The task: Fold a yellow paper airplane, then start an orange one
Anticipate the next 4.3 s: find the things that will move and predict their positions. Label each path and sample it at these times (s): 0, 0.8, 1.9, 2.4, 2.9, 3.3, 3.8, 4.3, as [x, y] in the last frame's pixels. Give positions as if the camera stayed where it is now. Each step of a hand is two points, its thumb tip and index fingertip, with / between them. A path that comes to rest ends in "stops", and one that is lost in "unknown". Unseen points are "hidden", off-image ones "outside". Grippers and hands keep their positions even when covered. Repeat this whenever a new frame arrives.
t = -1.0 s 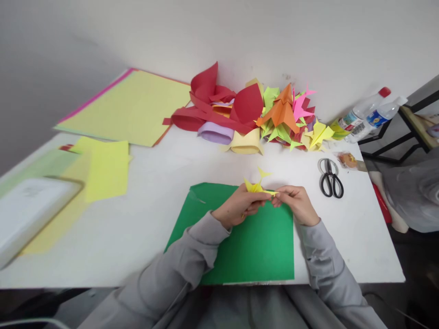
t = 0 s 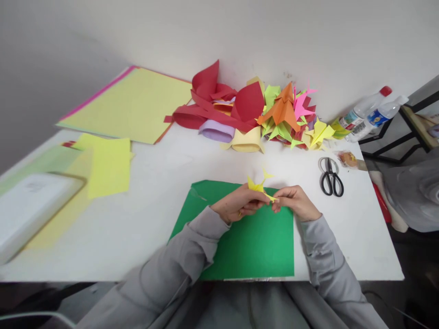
left hand: [271, 201]/[264, 203] [273, 192]/[266, 199] [270, 192]/[266, 198] [271, 189]/[267, 195] [270, 189]/[267, 192] [271, 192]/[268, 196] stops
right hand: [273, 201]/[271, 202] [269, 197]/[272, 198] [271, 195]/[271, 197] [275, 194]/[268, 196] [276, 192]/[270, 189] [275, 190]/[271, 195] [273, 194]/[272, 197] [275, 191]/[273, 197]

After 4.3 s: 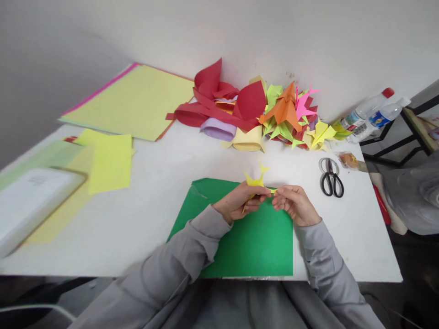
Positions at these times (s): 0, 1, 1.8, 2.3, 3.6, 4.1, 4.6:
yellow paper airplane: [257, 182] [255, 182] [260, 181] [270, 185] [268, 193] [262, 198] [265, 200]
left hand: [272, 193]/[268, 197] [273, 188]/[266, 192] [274, 185]/[270, 192] [273, 190]/[264, 197] [272, 184]/[274, 186] [274, 192]/[268, 193] [274, 193]/[271, 197]
right hand: [276, 190]/[273, 196] [277, 189]/[275, 190] [279, 183]/[278, 190] [286, 187]/[284, 178] [267, 207]/[265, 209] [276, 207]/[274, 210] [281, 198]/[279, 199]

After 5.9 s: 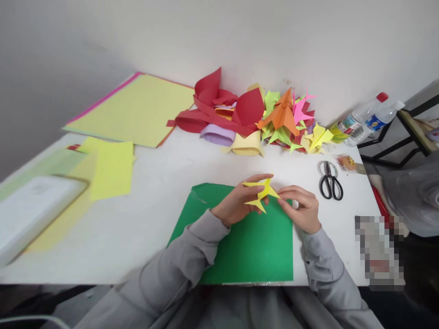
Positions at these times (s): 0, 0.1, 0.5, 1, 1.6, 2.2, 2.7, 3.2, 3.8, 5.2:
left hand: [266, 189]/[274, 177] [271, 195]/[274, 184] [277, 195]/[270, 195] [276, 199]/[265, 195] [274, 198]/[265, 192] [274, 197]/[264, 193] [274, 198]/[264, 194] [276, 201]/[265, 193] [276, 196]/[264, 193] [274, 199]/[262, 194]
right hand: [279, 200]/[275, 201] [277, 201]/[272, 202] [273, 203]/[268, 204] [273, 205]/[268, 208] [273, 199]/[274, 200] [271, 199]/[274, 200] [271, 198]/[273, 199] [271, 198]/[274, 197] [272, 196]/[275, 197] [276, 205]/[276, 204]

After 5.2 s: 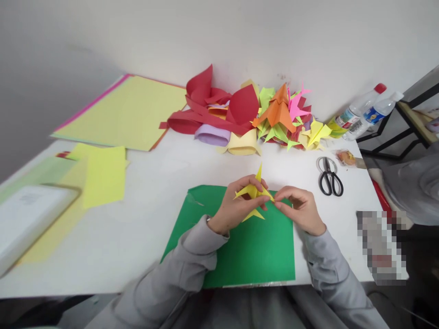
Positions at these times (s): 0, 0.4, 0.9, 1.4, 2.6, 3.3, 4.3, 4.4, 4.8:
left hand: [272, 199]/[259, 193] [277, 207]/[264, 192] [273, 197]/[263, 190] stops
right hand: [274, 205]/[274, 203] [276, 198]/[275, 202] [273, 203]/[273, 200] [271, 203]/[273, 200] [270, 198]/[272, 197] [271, 195]/[276, 189] [272, 197]/[274, 194] stops

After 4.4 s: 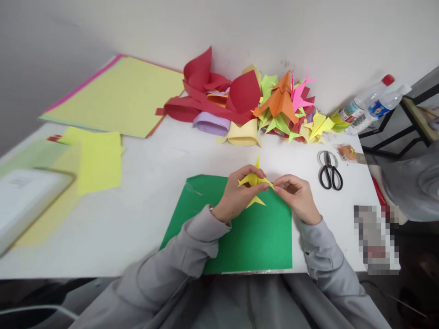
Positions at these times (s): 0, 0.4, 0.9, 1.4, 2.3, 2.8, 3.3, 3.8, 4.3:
yellow paper airplane: [253, 181] [253, 180] [253, 182] [255, 185] [259, 189] [264, 191] [259, 185] [258, 181] [257, 182]
left hand: [271, 184]/[261, 180] [271, 185]/[261, 181] [271, 185]/[263, 183] [273, 187]/[266, 187] [271, 190]/[272, 192] [272, 193]/[276, 195] [272, 188]/[271, 186] [274, 186]/[264, 180] [273, 185]/[265, 180]
right hand: [272, 188]/[274, 187] [272, 188]/[276, 188] [273, 188]/[273, 188] [272, 188]/[274, 190] [277, 187]/[273, 190] [279, 184]/[274, 188] [282, 177]/[273, 187] [285, 175]/[280, 179] [277, 183]/[274, 184]

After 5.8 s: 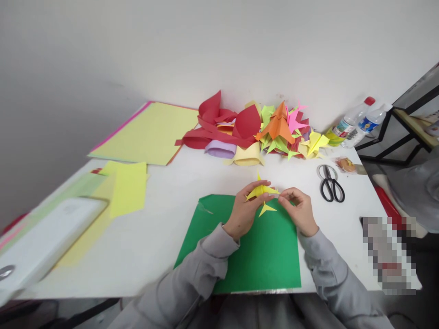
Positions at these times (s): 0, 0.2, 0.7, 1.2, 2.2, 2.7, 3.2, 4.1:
yellow paper airplane: [261, 192] [263, 193] [262, 192] [264, 192] [272, 194] [268, 184] [278, 187] [273, 210]
right hand: [278, 198]/[280, 199] [278, 197]/[279, 198] [278, 195]/[279, 198] [280, 194]/[281, 196] [285, 185]/[285, 197] [283, 190]/[285, 189] [282, 188]/[283, 189] [277, 207]/[279, 206]

